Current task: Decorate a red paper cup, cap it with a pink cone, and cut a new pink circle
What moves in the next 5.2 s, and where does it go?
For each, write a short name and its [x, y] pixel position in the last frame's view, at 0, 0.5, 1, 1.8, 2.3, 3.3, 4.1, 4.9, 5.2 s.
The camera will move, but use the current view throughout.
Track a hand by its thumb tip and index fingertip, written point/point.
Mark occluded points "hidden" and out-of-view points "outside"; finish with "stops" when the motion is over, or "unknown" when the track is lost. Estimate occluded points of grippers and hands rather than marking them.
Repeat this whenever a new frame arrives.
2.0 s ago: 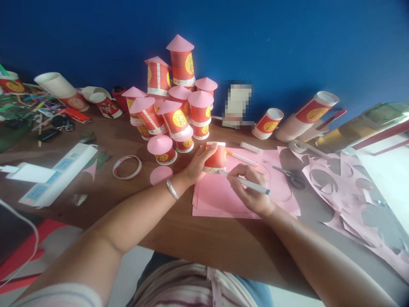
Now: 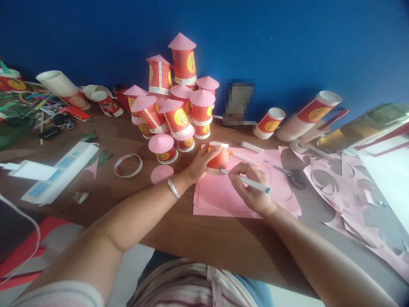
white marker with teal end: [246, 180] [245, 181] [251, 181] [254, 176] [245, 180] [244, 178] [247, 176] stops

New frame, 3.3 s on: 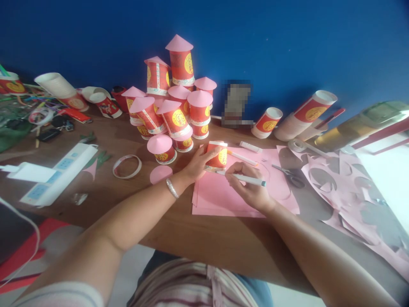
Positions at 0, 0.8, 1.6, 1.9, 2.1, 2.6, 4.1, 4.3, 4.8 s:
white marker with teal end: [242, 177] [245, 176] stops
right hand: [228, 174]/[229, 179] [230, 170]/[232, 175] stops

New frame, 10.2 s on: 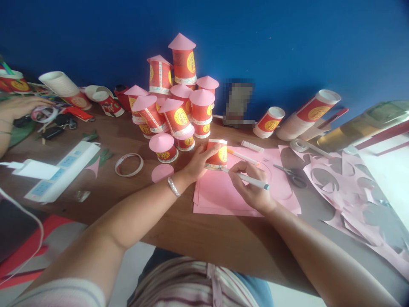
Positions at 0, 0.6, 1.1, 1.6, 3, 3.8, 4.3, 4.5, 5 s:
white marker with teal end: [246, 178] [250, 178] [246, 179] [245, 178] [254, 173] [248, 175] stops
left hand: [221, 144]/[224, 146] [220, 144]/[223, 145] [222, 145]/[225, 148] [223, 146]/[226, 148] [218, 140]/[218, 147] [221, 145]/[220, 151] stops

